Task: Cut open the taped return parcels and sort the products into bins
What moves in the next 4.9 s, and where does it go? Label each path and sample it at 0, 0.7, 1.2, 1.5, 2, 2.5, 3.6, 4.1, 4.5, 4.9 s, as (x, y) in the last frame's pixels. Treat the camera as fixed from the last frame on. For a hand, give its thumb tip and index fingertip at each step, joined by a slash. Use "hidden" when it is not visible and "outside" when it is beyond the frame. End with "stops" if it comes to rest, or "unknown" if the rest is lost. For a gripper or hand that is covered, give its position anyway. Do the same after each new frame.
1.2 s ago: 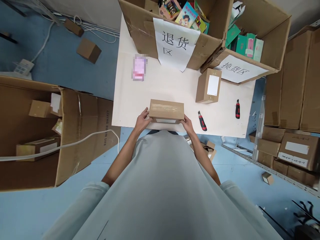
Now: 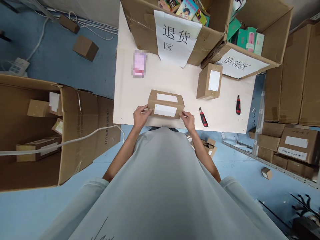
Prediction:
long taped cardboard parcel: (166, 105) (164, 102) (172, 104) (169, 103) (151, 100) (151, 99) (167, 112) (162, 111) stops
short cardboard parcel with white label: (210, 81) (210, 81) (210, 81) (210, 81) (210, 81) (210, 81) (210, 81) (210, 81) (208, 82) (197, 78)
left hand: (151, 110)/(150, 105) (152, 107)/(143, 96) (175, 123)/(177, 108) (166, 117)/(163, 102) (135, 102)/(136, 101) (136, 101)/(132, 99) (153, 113)/(151, 108) (190, 99)/(190, 90) (205, 96)/(201, 89) (196, 92)/(191, 85)
right hand: (179, 113)/(179, 112) (180, 107)/(181, 105) unknown

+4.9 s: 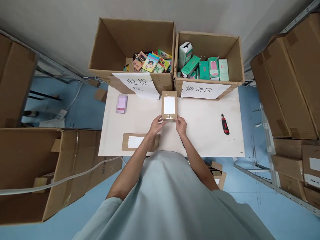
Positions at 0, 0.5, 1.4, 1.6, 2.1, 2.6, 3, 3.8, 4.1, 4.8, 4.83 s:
long taped cardboard parcel: (139, 142) (143, 142) (146, 141) (146, 141) (146, 141) (145, 140) (146, 140) (143, 141) stops
red and black utility knife: (184, 142) (183, 140) (126, 146) (124, 146) (121, 147) (120, 147) (127, 148) (168, 146) (166, 141) (152, 141) (153, 141)
left hand: (167, 121)/(164, 114) (132, 132)/(129, 127) (126, 145)/(129, 139) (127, 145)/(129, 139) (127, 145)/(130, 139) (127, 145)/(130, 139) (126, 145)/(129, 139) (129, 141)/(129, 136) (143, 143)/(139, 132) (125, 139)/(127, 130) (126, 140)/(129, 131)
right hand: (176, 117)/(175, 114) (183, 144)/(187, 138) (133, 147)/(138, 144) (131, 147)/(137, 144) (129, 148)/(137, 143) (131, 148)/(135, 142) (138, 149)/(141, 144) (171, 147)/(173, 146) (167, 141)/(167, 142) (155, 140)/(156, 139) (155, 140)/(157, 139)

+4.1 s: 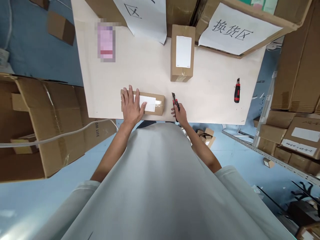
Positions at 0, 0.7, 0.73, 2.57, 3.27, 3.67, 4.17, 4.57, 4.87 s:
red and black utility knife: (176, 104) (167, 101) (168, 100) (135, 115) (139, 126) (175, 111) (169, 110) (167, 109) (164, 104)
left hand: (150, 103)/(141, 88) (124, 97)/(124, 85) (126, 97)/(126, 86) (134, 103)/(136, 97) (132, 101)/(136, 97) (141, 97)/(141, 88) (161, 103)/(163, 101) stops
right hand: (175, 104)/(173, 105) (165, 100)/(164, 101) (166, 100)/(165, 100) (136, 131)/(139, 112) (138, 133)/(144, 120) (170, 114)/(177, 105) (168, 115)/(171, 104) (166, 115)/(170, 102) (163, 118)/(166, 99)

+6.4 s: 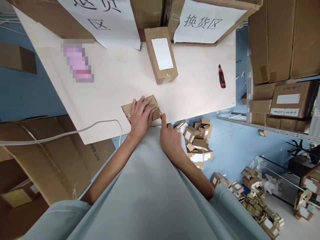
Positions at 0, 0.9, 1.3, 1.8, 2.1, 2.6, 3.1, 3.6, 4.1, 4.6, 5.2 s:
long taped cardboard parcel: (141, 110) (142, 109) (143, 110) (131, 116) (122, 119) (138, 111) (139, 111) (139, 110) stops
red and black utility knife: (161, 115) (159, 109) (163, 116) (160, 109) (153, 110) (152, 110) (132, 116) (137, 113) (171, 104) stops
left hand: (153, 110)/(156, 107) (153, 110)/(154, 108) (153, 110)/(154, 107) (120, 126)/(122, 116) (98, 134)/(101, 122) (125, 119)/(124, 109) (128, 118)/(126, 108) (127, 118)/(124, 108) (126, 117)/(123, 108) (129, 115)/(122, 108) (128, 115)/(121, 110)
right hand: (166, 129)/(163, 112) (164, 123)/(161, 107) (168, 131)/(164, 116) (159, 108)/(158, 110) (149, 109)/(152, 112) (154, 115)/(153, 109) (136, 118)/(133, 112) (143, 113)/(140, 110) (175, 105)/(171, 102) (179, 103)/(175, 101) (176, 104)/(172, 102)

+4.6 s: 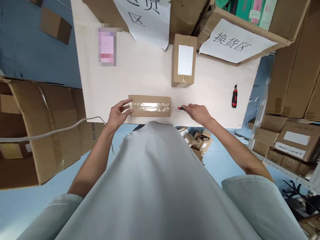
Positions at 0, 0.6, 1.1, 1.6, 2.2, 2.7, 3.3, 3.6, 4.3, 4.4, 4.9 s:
long taped cardboard parcel: (150, 106) (149, 106) (141, 106) (145, 104) (142, 105) (141, 105) (143, 105) (144, 105) (148, 102) stops
red and black utility knife: (182, 108) (181, 109) (170, 107) (161, 104) (140, 119) (135, 120) (133, 118) (135, 124) (169, 113) (167, 112) (163, 108)
left hand: (136, 108)/(132, 100) (135, 108)/(130, 101) (119, 108)/(116, 100) unknown
right hand: (187, 110)/(183, 107) (184, 110)/(180, 107) (169, 108)/(166, 106) (163, 108)/(162, 100) (142, 124)/(146, 113) (139, 125)/(142, 113) (140, 128)/(143, 115) (141, 134)/(145, 122) (169, 119)/(175, 107) (168, 118)/(172, 106) (165, 122)/(169, 106)

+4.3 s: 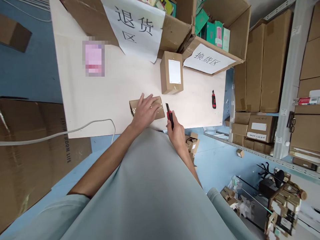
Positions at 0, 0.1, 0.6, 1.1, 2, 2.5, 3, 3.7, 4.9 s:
long taped cardboard parcel: (147, 108) (147, 108) (146, 109) (146, 108) (139, 110) (126, 114) (148, 111) (147, 111) (148, 115)
red and black utility knife: (170, 115) (167, 115) (163, 111) (163, 118) (169, 118) (157, 112) (175, 111) (178, 111) (178, 111)
left hand: (160, 109)/(163, 107) (159, 108)/(163, 107) (159, 108)/(163, 107) (159, 109)/(163, 109) (149, 111)/(151, 107) (114, 123)/(111, 110) (130, 119)/(130, 109) (139, 119)/(143, 112) (153, 124)/(148, 117)
right hand: (169, 121)/(172, 111) (168, 121)/(169, 110) (166, 124)/(167, 110) (166, 130)/(169, 115) (169, 123)/(172, 115) (155, 108)/(156, 112) (174, 114)/(173, 113) (159, 107)/(155, 103) (156, 106)/(145, 99)

